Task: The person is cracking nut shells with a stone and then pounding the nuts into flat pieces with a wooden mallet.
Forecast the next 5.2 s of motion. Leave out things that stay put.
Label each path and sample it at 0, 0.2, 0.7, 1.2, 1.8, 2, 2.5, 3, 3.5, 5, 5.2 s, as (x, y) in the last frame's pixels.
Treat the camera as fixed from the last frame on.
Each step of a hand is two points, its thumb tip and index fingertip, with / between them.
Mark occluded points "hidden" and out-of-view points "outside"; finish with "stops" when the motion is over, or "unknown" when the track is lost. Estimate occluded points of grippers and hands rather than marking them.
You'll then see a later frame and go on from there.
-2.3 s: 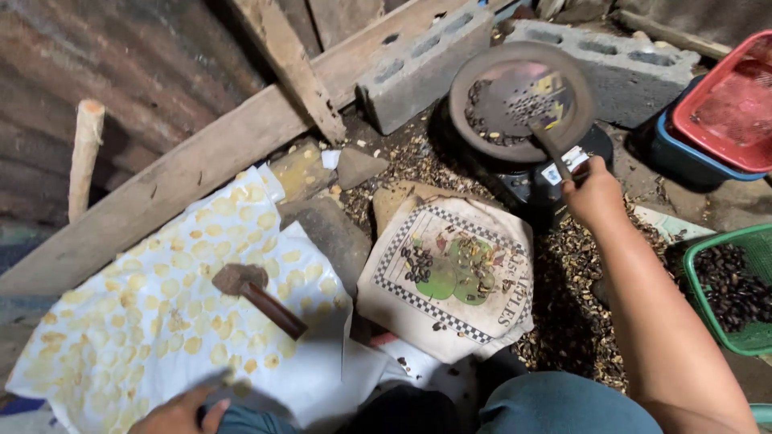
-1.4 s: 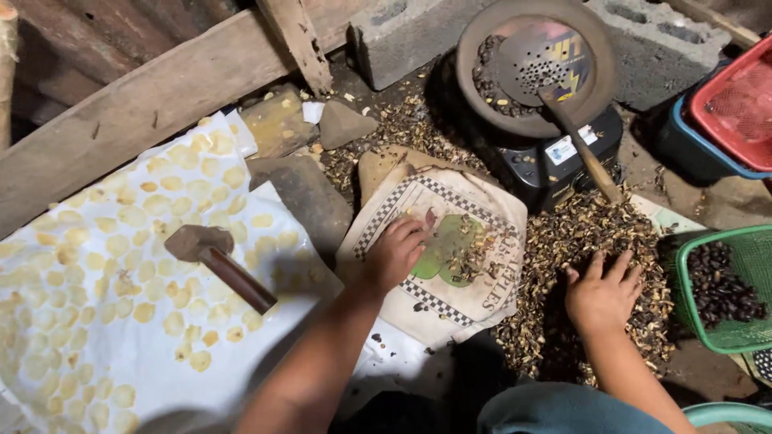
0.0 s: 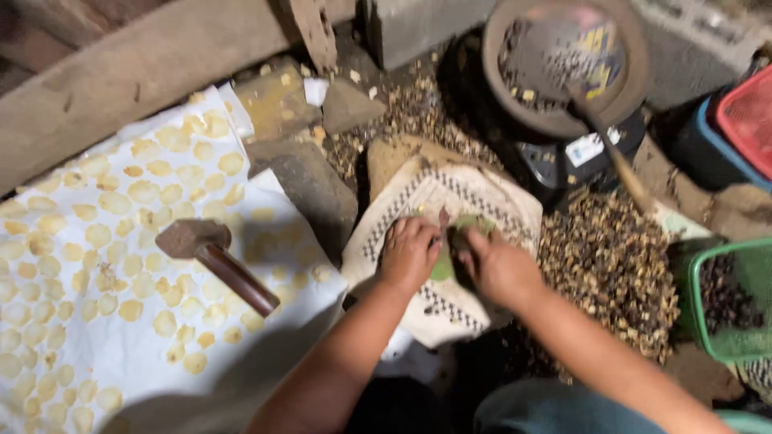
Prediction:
smooth oval stone: (462, 247) (474, 249) (469, 234) (462, 238) (465, 248) (470, 235) (460, 234) (452, 237) (450, 235) (441, 232) (440, 246)
left hand: (441, 246)/(438, 236) (449, 251)/(446, 243) (431, 249)/(432, 235) (439, 252)/(436, 235) (442, 250)/(437, 239) (443, 255)/(438, 239) (423, 246)/(424, 231) (426, 246)/(427, 233) (421, 242)/(422, 227) (413, 253)/(411, 240) (413, 251)/(412, 241)
right hand: (464, 260)/(468, 233) (472, 263)/(475, 231) (466, 242)/(473, 217) (457, 256)/(459, 225) (465, 262)/(470, 233) (470, 250)/(478, 220) (459, 243)/(471, 218) (451, 257)/(454, 226) (450, 247)/(459, 223) (441, 247)/(451, 223) (442, 263)/(439, 238)

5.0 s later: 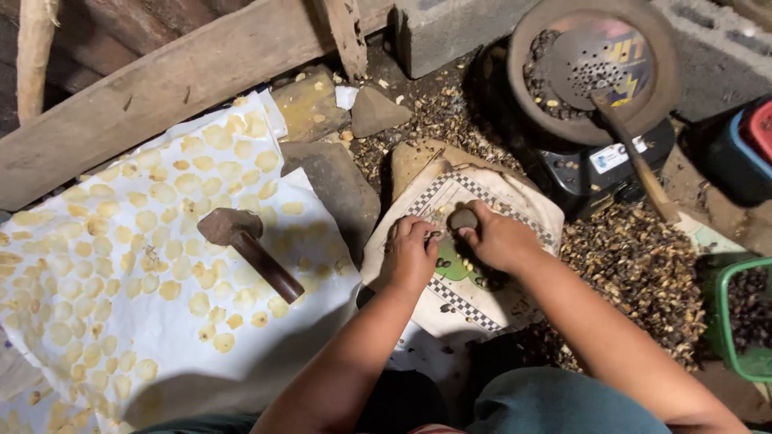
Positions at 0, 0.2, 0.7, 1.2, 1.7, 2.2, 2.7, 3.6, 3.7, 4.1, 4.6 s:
smooth oval stone: (462, 221) (461, 234) (460, 223) (469, 234) (468, 223) (466, 233) (457, 225) (448, 227) (442, 234) (580, 233) (610, 307)
handful of pale nut kernels: hidden hidden hidden hidden (463, 259) (463, 259) (463, 259) (463, 259) (463, 259) (463, 259) (483, 258)
left hand: (434, 241)/(433, 228) (435, 240)/(434, 230) (437, 243)/(437, 227) (445, 241)/(442, 232) (438, 244)/(438, 230) (441, 242)/(439, 230) (428, 242)/(432, 230) (430, 247)/(430, 232) (428, 246)/(428, 232) (441, 250)/(449, 240) (447, 256)/(456, 252)
right hand: (462, 235)/(472, 213) (464, 249)/(461, 226) (463, 239)/(463, 212) (467, 246)/(472, 218) (465, 234)/(473, 211) (470, 248)/(466, 221) (462, 236)/(462, 212) (450, 236)/(460, 219) (448, 247)/(454, 227) (574, 239)/(600, 224) (490, 273)/(491, 264)

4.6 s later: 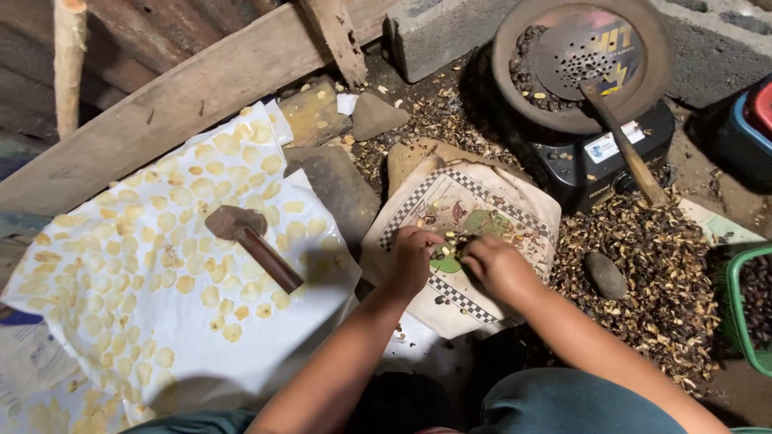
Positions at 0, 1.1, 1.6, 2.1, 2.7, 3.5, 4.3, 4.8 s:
brown mallet: (249, 239) (249, 239) (249, 239) (249, 239) (249, 239) (249, 239) (266, 245) (273, 262)
handful of pale nut kernels: (448, 245) (441, 300) (437, 303) (422, 241) (391, 265) (307, 327) (154, 323) hidden
left hand: (430, 245)/(438, 241) (443, 293)/(448, 288) (439, 286)/(436, 302) (425, 240)/(424, 231) (411, 255)/(415, 269) (327, 241)/(340, 248) (193, 282)/(200, 273) (204, 218)/(203, 213)
right hand: (469, 260)/(470, 251) (480, 247)/(474, 242) (470, 261)/(466, 253) (455, 245)/(456, 238) (454, 236)/(453, 231) (607, 380)/(568, 371) (248, 258)/(269, 237) (260, 283)/(275, 270)

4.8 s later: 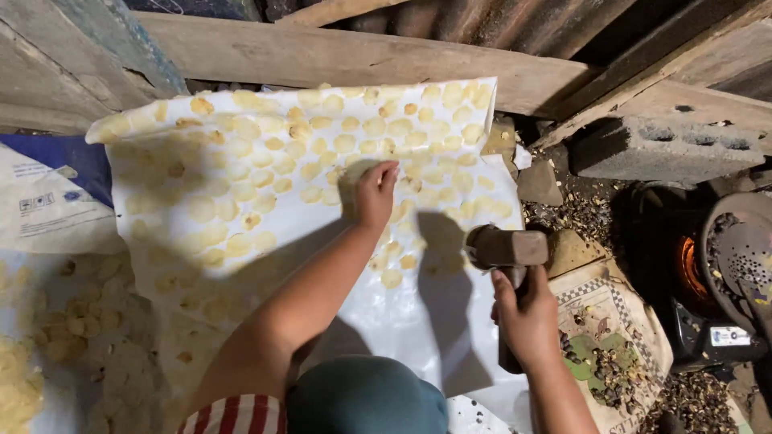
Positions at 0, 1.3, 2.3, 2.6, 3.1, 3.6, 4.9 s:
brown mallet: (509, 265) (428, 273) (355, 254) (366, 236) (345, 255) (393, 207) (331, 231)
left hand: (392, 171)/(391, 164) (347, 256)/(347, 241) (319, 250)/(316, 245) (317, 249)/(315, 239) (310, 255)/(312, 244) (338, 236)/(336, 228) (296, 250)/(291, 237)
right hand: (493, 278)/(504, 272) (429, 283)/(450, 255) (369, 262)/(386, 241) (373, 259)/(394, 235) (363, 263)/(383, 241) (385, 233)/(389, 239) (343, 241)/(365, 225)

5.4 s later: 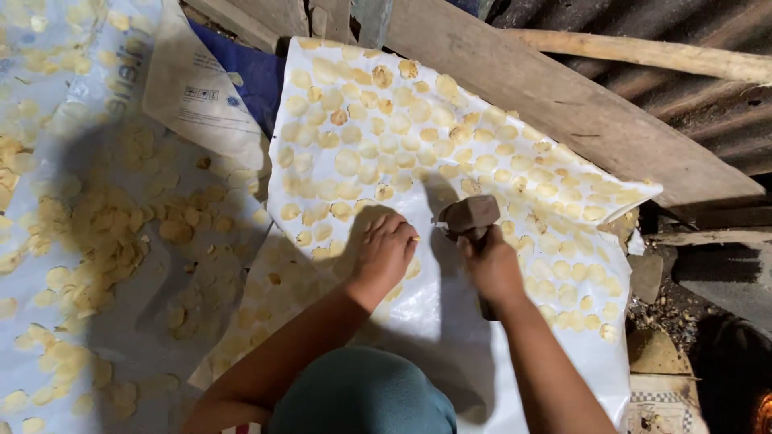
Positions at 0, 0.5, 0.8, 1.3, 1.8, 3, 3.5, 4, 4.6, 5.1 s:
brown mallet: (472, 224) (456, 243) (478, 236) (467, 238) (591, 275) (526, 232) (437, 213) (474, 306) (443, 273) (455, 263)
left hand: (416, 243)/(414, 240) (413, 240)/(415, 231) (411, 244)/(411, 232) (409, 240)/(407, 233) (447, 265)/(455, 247) (420, 232)/(424, 207) (387, 237)/(390, 224) (377, 213)/(388, 205) (399, 250)/(412, 223) (395, 239)/(401, 207)
right hand: (463, 240)/(479, 235) (457, 263)/(475, 258) (469, 253)/(491, 242) (458, 261)/(482, 254) (546, 301)/(544, 298) (490, 260)/(499, 245) (434, 243)/(456, 233) (464, 323)/(487, 311) (450, 300)/(460, 286) (450, 289)/(473, 286)

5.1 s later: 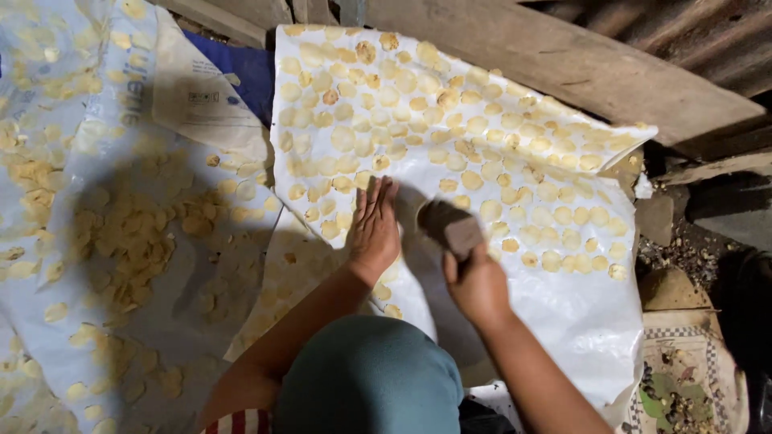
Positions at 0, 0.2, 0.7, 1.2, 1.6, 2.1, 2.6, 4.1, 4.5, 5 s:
smooth oval stone: hidden hidden outside outside outside outside (673, 407) (655, 371) (639, 376) (644, 369)
brown mallet: (451, 233) (438, 240) (520, 264) (522, 256) stops
left hand: (390, 216)/(391, 184) (396, 222)/(389, 189) (383, 232)/(374, 192) (493, 227)/(509, 190) (668, 368)/(683, 367) (684, 385)/(691, 379) (691, 395)/(701, 385) (665, 359)/(681, 356) (671, 370)/(680, 363) (656, 359)/(675, 353)
right hand: (446, 256)/(469, 252) (440, 263)/(460, 255) (530, 281)/(550, 277) outside/(761, 425) (743, 427)/(758, 424) outside outside/(748, 418) (709, 396)/(722, 376) (693, 404)/(704, 384) (702, 398)/(720, 377)

